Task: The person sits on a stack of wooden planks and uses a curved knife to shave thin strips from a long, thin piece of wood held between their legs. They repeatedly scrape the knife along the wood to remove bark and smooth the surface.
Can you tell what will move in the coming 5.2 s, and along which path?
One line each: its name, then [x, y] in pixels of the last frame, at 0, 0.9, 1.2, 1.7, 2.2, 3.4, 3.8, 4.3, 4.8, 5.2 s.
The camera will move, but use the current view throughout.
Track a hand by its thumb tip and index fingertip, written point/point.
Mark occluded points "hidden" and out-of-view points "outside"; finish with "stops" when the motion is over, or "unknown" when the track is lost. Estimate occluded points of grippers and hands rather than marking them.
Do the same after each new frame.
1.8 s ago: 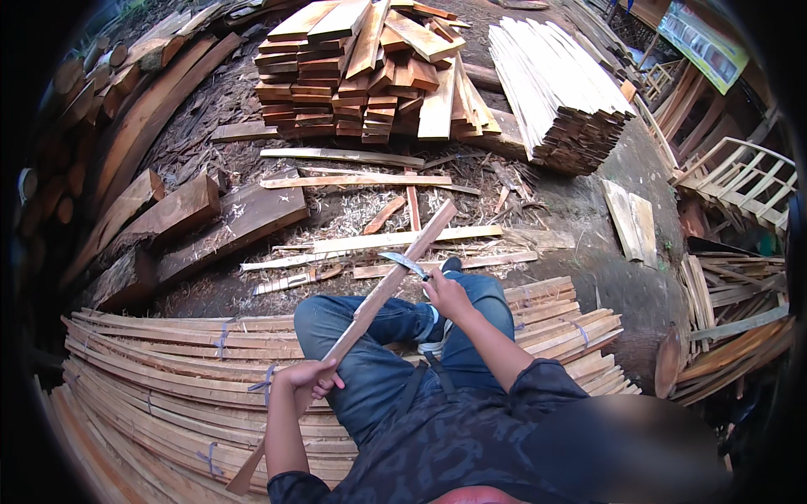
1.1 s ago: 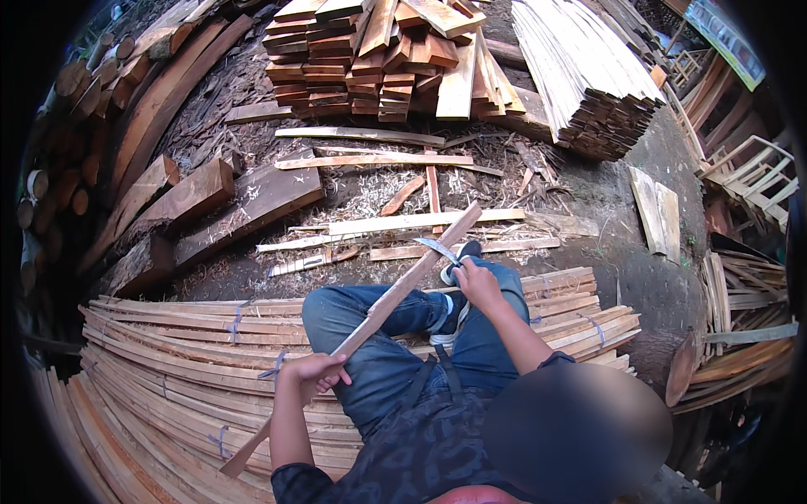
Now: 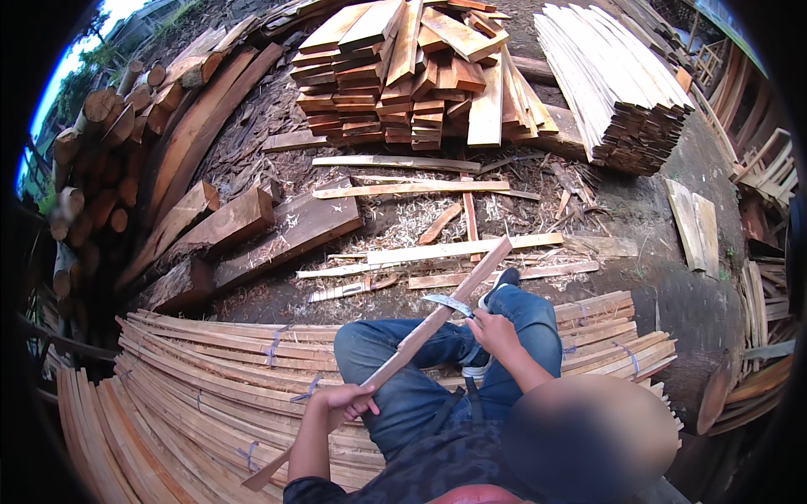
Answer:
long thin wooden slat: [407, 349] [409, 351] [410, 350] [409, 350] [404, 356] [403, 361] [405, 358] [400, 366] [392, 371] [388, 382]
curved knife: [462, 309] [446, 327] [478, 304] [516, 277] [474, 310] [537, 280] [500, 292] [564, 282] [535, 269] [561, 294]
left hand: [375, 386]/[375, 412] [378, 387]/[378, 412] [377, 385]/[374, 413] [377, 387]/[375, 414] [376, 396]/[369, 415] [374, 398]/[365, 417] [376, 399]/[367, 416] [370, 404]/[364, 419] [363, 422]/[360, 424] [361, 422]/[349, 428]
right hand: [466, 322]/[475, 319] [458, 336]/[465, 332] [485, 317]/[494, 314] [522, 289]/[530, 286] [483, 322]/[489, 317] [536, 303]/[540, 300] [509, 300]/[519, 296] [566, 304]/[568, 306] [536, 289]/[542, 293] [564, 311]/[565, 315]

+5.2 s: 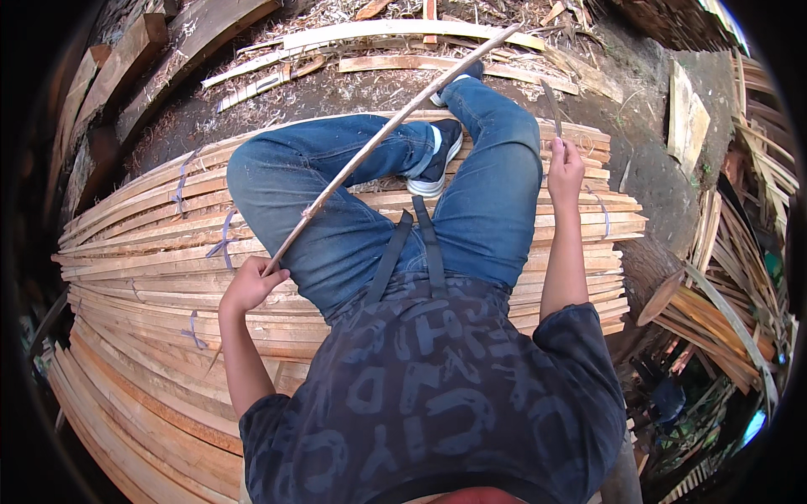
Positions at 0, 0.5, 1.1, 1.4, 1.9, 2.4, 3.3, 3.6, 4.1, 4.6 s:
long thin wooden slat: [313, 209] [322, 206] [327, 211] [324, 207] [327, 200] [324, 201] [326, 196] [326, 191] [329, 187] [322, 189]
curved knife: [556, 116] [455, 125] [542, 82] [463, 123] [469, 107] [510, 105] [507, 97] [450, 111] [499, 67] [461, 110]
left hand: [287, 273]/[274, 284] [287, 268]/[279, 270] stops
right hand: [556, 139]/[554, 143] [464, 147]/[485, 154] [540, 101]/[552, 119] [475, 146]/[497, 152] [491, 120]/[510, 128] [519, 128]/[531, 142] [514, 120]/[525, 134] [454, 129]/[477, 136] [510, 89]/[524, 104] [462, 121]/[481, 132]

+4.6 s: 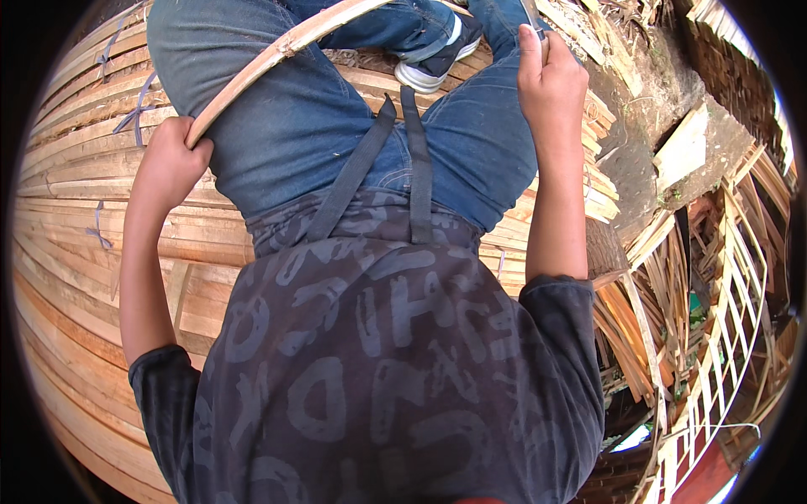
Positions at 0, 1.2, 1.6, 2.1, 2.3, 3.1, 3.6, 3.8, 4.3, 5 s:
long thin wooden slat: [284, 45] [296, 42] [287, 44] [296, 34] [297, 35] [294, 35] [269, 35] [281, 22] [274, 31] [283, 23]
curved knife: [530, 15] [608, 21] [490, 25] [454, 28] [497, 17] [443, 22] [592, 38] [470, 16] [583, 37] [494, 7]
left hand: [200, 144]/[188, 151] [199, 140]/[183, 149] [207, 136]/[196, 145] [207, 131]/[195, 142] [209, 131]/[197, 140] [210, 130]/[198, 136] [209, 128]/[200, 134] [207, 128]/[198, 136] [207, 131]/[200, 140] [196, 134]/[185, 142]
right hand: [529, 28]/[537, 51] [596, 43]/[590, 65] [482, 35]/[497, 58] [449, 52]/[483, 70] [488, 33]/[514, 55] [450, 30]/[487, 49] [580, 69]/[569, 87] [473, 30]/[482, 39] [572, 64]/[572, 83] [486, 22]/[508, 32]

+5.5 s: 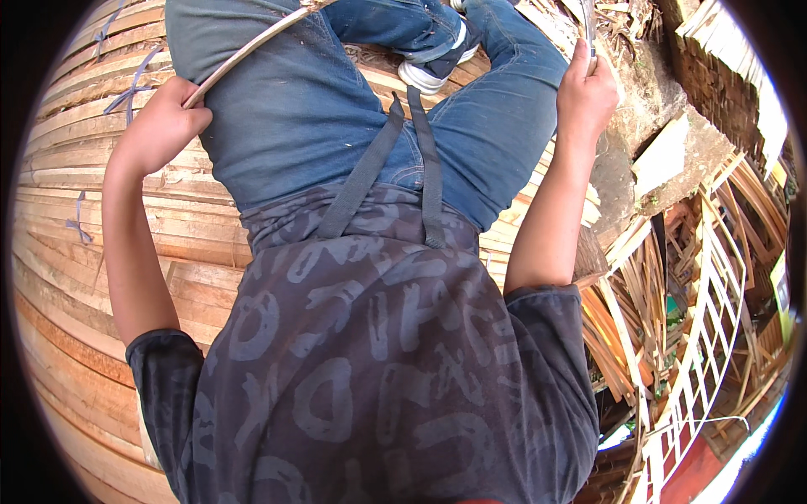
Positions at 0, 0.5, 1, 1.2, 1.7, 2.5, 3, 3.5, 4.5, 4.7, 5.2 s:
long thin wooden slat: [303, 11] [299, 12] [294, 15] [302, 13] [299, 10] [285, 15] [292, 21] [288, 22] [298, 60] [308, 115] [314, 123]
curved knife: [590, 23] [501, 15] [482, 13] [542, 9] [581, 20] [513, 26] [567, 39] [538, 37] [570, 60] [585, 98] [599, 138]
left hand: [196, 121]/[190, 120] [195, 123]/[189, 123] [194, 117]/[189, 116] [199, 116]/[193, 115] [190, 121]/[185, 120] [192, 121]/[182, 126] [201, 114]/[185, 123] [205, 113]/[192, 124] [231, 139]/[193, 141] [233, 160]/[207, 171] [242, 148]/[212, 174]
right hand: [570, 38]/[573, 64] [495, 22]/[512, 46] [485, 22]/[505, 46] [521, 16]/[534, 39] [566, 26]/[572, 52] [516, 16]/[533, 36] [556, 43]/[559, 55] [529, 49]/[540, 47] [561, 87]/[541, 95] [582, 109]/[552, 109] [589, 147]/[564, 147]

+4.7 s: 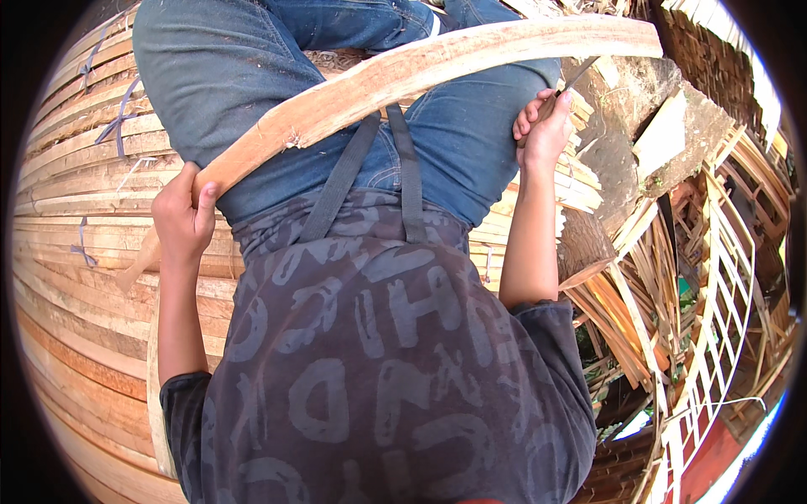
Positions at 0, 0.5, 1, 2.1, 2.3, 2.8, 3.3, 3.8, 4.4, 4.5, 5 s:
long thin wooden slat: [286, 125] [294, 132] [291, 113] [281, 111] [276, 111] [275, 124] [273, 120] [277, 127] [260, 120] [264, 120] [275, 109]
curved knife: [571, 81] [590, 121] [454, 84] [648, 149] [548, 93] [481, 92] [514, 103] [471, 121] [646, 125] [602, 114] [497, 85]
left hand: [216, 176]/[194, 187] [225, 162]/[200, 190] [224, 147]/[197, 185] [218, 144]/[195, 181] [217, 144]/[196, 179] [212, 138]/[186, 186] [212, 135]/[185, 186] [213, 137]/[188, 187] [205, 132]/[183, 182] [206, 133]/[183, 183] [212, 134]/[187, 185]
right hand: [569, 92]/[538, 95] [581, 131]/[555, 134] [453, 118]/[469, 124] [627, 165]/[612, 175] [542, 125]/[539, 135] [489, 120]/[502, 127] [517, 136]/[524, 146] [477, 152]/[497, 161] [627, 148]/[615, 161] [586, 142]/[578, 153] [497, 115]/[512, 131]

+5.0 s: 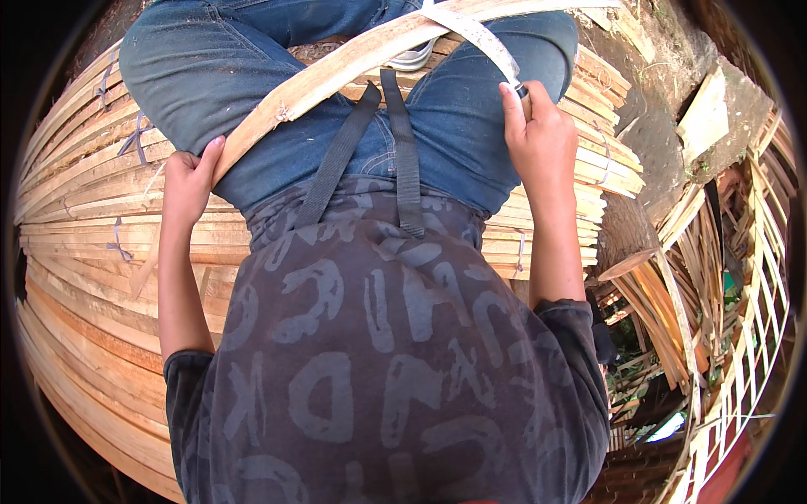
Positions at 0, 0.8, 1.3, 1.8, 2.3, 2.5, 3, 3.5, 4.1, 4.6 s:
long thin wooden slat: [277, 106] [272, 106] [272, 101] [265, 109] [274, 103] [272, 109] [258, 111] [257, 101] [241, 94] [235, 96]
curved knife: [498, 55] [455, 71] [479, 57] [600, 48] [529, 43] [631, 66] [497, 56] [527, 45] [530, 39] [671, 65]
left hand: [218, 138]/[201, 186] [216, 133]/[200, 182] [217, 133]/[200, 182] [213, 135]/[196, 181] [217, 135]/[201, 184] [215, 133]/[198, 179] [207, 135]/[196, 159] [210, 131]/[185, 174] [195, 130]/[187, 170] [193, 132]/[182, 174]
right hand: [501, 89]/[522, 106] [466, 102]/[489, 117] [475, 86]/[497, 102] [588, 74]/[586, 96] [532, 70]/[548, 83] [629, 90]/[623, 106] [495, 88]/[510, 104] [522, 68]/[542, 82] [512, 48]/[525, 60] [648, 82]/[631, 94]

